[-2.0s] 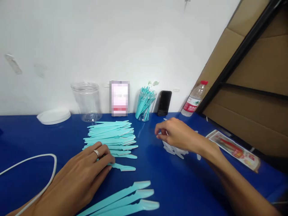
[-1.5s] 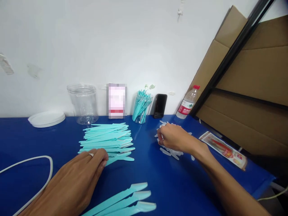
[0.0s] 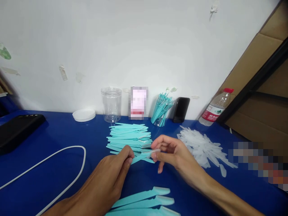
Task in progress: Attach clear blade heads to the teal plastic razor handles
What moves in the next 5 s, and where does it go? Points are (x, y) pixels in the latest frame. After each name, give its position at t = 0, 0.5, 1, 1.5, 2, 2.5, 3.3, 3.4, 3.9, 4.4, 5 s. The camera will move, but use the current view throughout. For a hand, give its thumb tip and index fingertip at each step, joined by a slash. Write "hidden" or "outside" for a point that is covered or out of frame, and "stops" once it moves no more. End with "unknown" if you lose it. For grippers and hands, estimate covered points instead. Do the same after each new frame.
teal razor handle: (135, 159) (137, 165) (131, 154) (134, 157) (138, 165) (138, 176) (139, 177) (138, 176) (140, 182) (141, 185) (143, 186)
capped teal razor: (137, 197) (137, 197) (137, 197) (137, 197) (137, 197) (137, 197) (137, 197) (137, 197) (137, 197) (137, 197) (144, 195)
clear blade cover: (155, 152) (155, 156) (161, 138) (155, 147) (151, 157) (159, 174) (160, 176) (157, 173) (159, 180) (160, 183) (160, 183)
left hand: (133, 157)/(131, 167) (135, 164)/(133, 176) (130, 151)/(126, 163) (132, 154)/(130, 165) (135, 163)/(133, 175) (138, 173)/(138, 178) (137, 175)/(142, 179) (136, 172)/(141, 178) (137, 177)/(139, 187) (138, 179)/(140, 190) (135, 210)/outside
right hand: (150, 156)/(153, 150) (150, 161)/(155, 157) (161, 138)/(164, 139) (154, 141)/(161, 153) (146, 153)/(154, 162) (155, 174)/(166, 177) (161, 178)/(160, 179) (161, 174)/(160, 178) (162, 179)/(162, 185) (162, 182)/(163, 188) (162, 177)/(161, 181)

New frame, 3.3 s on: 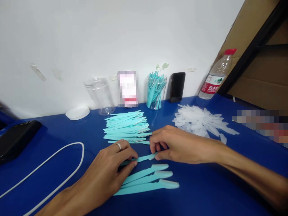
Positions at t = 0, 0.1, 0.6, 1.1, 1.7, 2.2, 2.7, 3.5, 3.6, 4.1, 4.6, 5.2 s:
teal razor handle: (137, 160) (137, 158) (139, 163) (140, 166) (143, 166) (146, 167) (144, 169) (143, 168) (143, 168) (136, 173) stops
capped teal razor: (143, 187) (143, 187) (143, 187) (143, 187) (145, 188) (154, 186) (154, 190) (154, 191) (154, 191) (147, 192) stops
capped teal razor: (140, 181) (140, 181) (140, 181) (140, 181) (144, 181) (149, 180) (148, 181) (147, 182) (148, 182) (144, 185) stops
capped teal razor: (138, 175) (138, 175) (138, 175) (138, 175) (144, 173) (150, 173) (146, 174) (146, 175) (147, 176) (140, 178) stops
clear blade cover: (158, 155) (155, 153) (157, 158) (158, 161) (158, 161) (159, 161) (159, 161) (158, 163) stops
left hand: (133, 158)/(139, 161) (132, 156)/(138, 160) (134, 160)/(137, 167) (134, 162)/(137, 170) (135, 187)/(138, 193) (143, 182)/(145, 189) (144, 190)/(147, 199) (150, 192)/(149, 200) (151, 195)/(149, 202) (125, 144)/(129, 142) (123, 143)/(125, 145) (121, 145)/(124, 146)
right hand: (157, 157)/(157, 158) (157, 153)/(157, 157) (158, 157)/(158, 162) (158, 160)/(160, 165) (157, 155)/(157, 159) (160, 150)/(161, 152) (158, 155)/(161, 157) (156, 163)/(157, 166) (156, 164)/(157, 167) (163, 115)/(166, 120) (186, 135)/(184, 136) (158, 121)/(157, 125)

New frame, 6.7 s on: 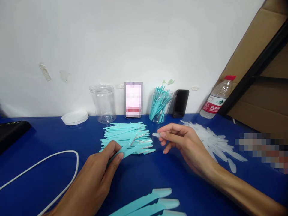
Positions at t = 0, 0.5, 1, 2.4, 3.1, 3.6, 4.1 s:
teal razor handle: (129, 152) (131, 152) (130, 156) (131, 181) (130, 194) (135, 201) (135, 201)
teal razor handle: (125, 148) (126, 148) (127, 152) (122, 153) (122, 156) (126, 156) (126, 156)
clear blade cover: (157, 135) (154, 141) (148, 148) (153, 174) (156, 180) (158, 185) (158, 185)
left hand: (125, 153)/(119, 165) (126, 153)/(120, 164) (126, 158)/(124, 169) (124, 156)/(122, 160) (125, 159)/(123, 162) (125, 161)/(126, 157) (125, 163)/(125, 157)
right hand: (159, 135)/(157, 135) (156, 140)/(154, 140) (148, 147)/(148, 148) (153, 174)/(150, 176) (158, 179)/(152, 185) (179, 137)/(177, 141) (185, 141)/(187, 143)

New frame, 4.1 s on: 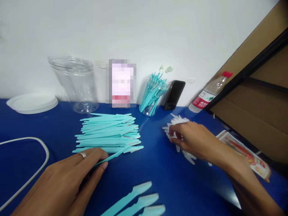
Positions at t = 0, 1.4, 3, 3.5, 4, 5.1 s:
teal razor handle: (128, 211) (128, 211) (128, 211) (128, 211) (128, 211) (135, 192)
teal razor handle: (122, 203) (122, 203) (122, 203) (122, 203) (122, 203) (134, 179)
teal razor handle: (109, 158) (113, 161) (120, 189) (124, 175) (116, 185) (132, 180)
capped teal razor: outside outside outside outside outside (139, 209)
clear blade cover: hidden (139, 149) (152, 181) (150, 158) (141, 172) (143, 174)
left hand: (107, 167)/(108, 159) (110, 167)/(114, 173) (99, 194)/(117, 182) (114, 181)/(122, 169) (113, 188)/(112, 198) outside
right hand: (174, 138)/(175, 140) (141, 145)/(136, 149) (144, 204)/(149, 188) (150, 169)/(150, 167) (145, 174)/(143, 179) (159, 152)/(161, 159)

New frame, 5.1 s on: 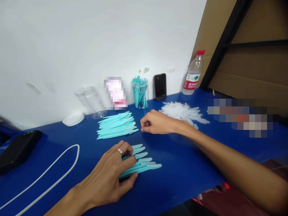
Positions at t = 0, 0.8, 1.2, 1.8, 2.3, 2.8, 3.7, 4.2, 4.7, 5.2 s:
teal razor handle: (132, 153) (121, 160) stops
teal razor handle: (132, 148) (119, 157) stops
teal razor handle: (130, 148) (119, 156) stops
teal razor handle: hidden (121, 133) (121, 133) (116, 136) (112, 139) (110, 139) (106, 147) (104, 149) (105, 138) (114, 144)
capped teal razor: (137, 170) (129, 179) hidden hidden hidden hidden hidden hidden hidden hidden
capped teal razor: (136, 167) (128, 174) hidden hidden hidden hidden hidden hidden hidden hidden
capped teal razor: (136, 161) (126, 169) hidden hidden hidden hidden hidden hidden hidden hidden
clear blade cover: hidden hidden hidden (161, 112) (132, 127) (132, 125) (133, 139) (135, 140) (128, 130) (134, 138)
left hand: (133, 172)/(132, 172) (113, 137)/(118, 132) (113, 136)/(116, 134) (109, 136)/(112, 139) (112, 139)/(113, 147) (112, 138)/(111, 147) (108, 148)/(113, 153) (103, 150)/(111, 154) (108, 143)/(115, 141) (114, 143)/(119, 144)
right hand: (144, 129)/(147, 133) (149, 113)/(151, 116) (159, 108)/(160, 108) (158, 110)/(157, 112) (126, 127)/(128, 128) (129, 123)/(132, 125) (127, 134)/(129, 141) (124, 138)/(139, 148) (124, 130)/(129, 135) (131, 135)/(135, 140)

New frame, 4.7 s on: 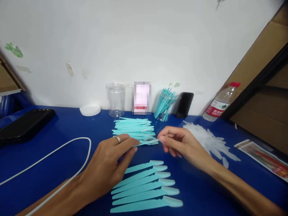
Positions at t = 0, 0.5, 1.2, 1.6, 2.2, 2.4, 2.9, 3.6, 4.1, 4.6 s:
teal razor handle: (140, 143) (139, 152) (140, 159) (139, 165) stops
teal razor handle: hidden hidden hidden (140, 142) (140, 142) (137, 142) (132, 150) (133, 148) (141, 156) (139, 147)
clear blade cover: (155, 140) (153, 151) (154, 155) (158, 162) stops
clear blade cover: hidden hidden hidden hidden (184, 136) (181, 137) (165, 139) (151, 144) (164, 153) (158, 146)
left hand: (134, 149)/(142, 149) (135, 150)/(139, 153) (134, 158)/(133, 167) (132, 148)/(133, 151) (128, 143)/(126, 147) (126, 139)/(124, 143) (135, 150)/(132, 156) (136, 146)/(132, 154) (144, 155)/(140, 166) (136, 149)/(141, 154)
right hand: (158, 140)/(159, 147) (155, 147)/(158, 154) (156, 155)/(159, 159) (164, 148)/(166, 154) (185, 136)/(182, 137) (185, 141)/(179, 140) (167, 141)/(168, 141) (157, 143)/(152, 143) (172, 148)/(172, 164) (159, 138)/(166, 165)

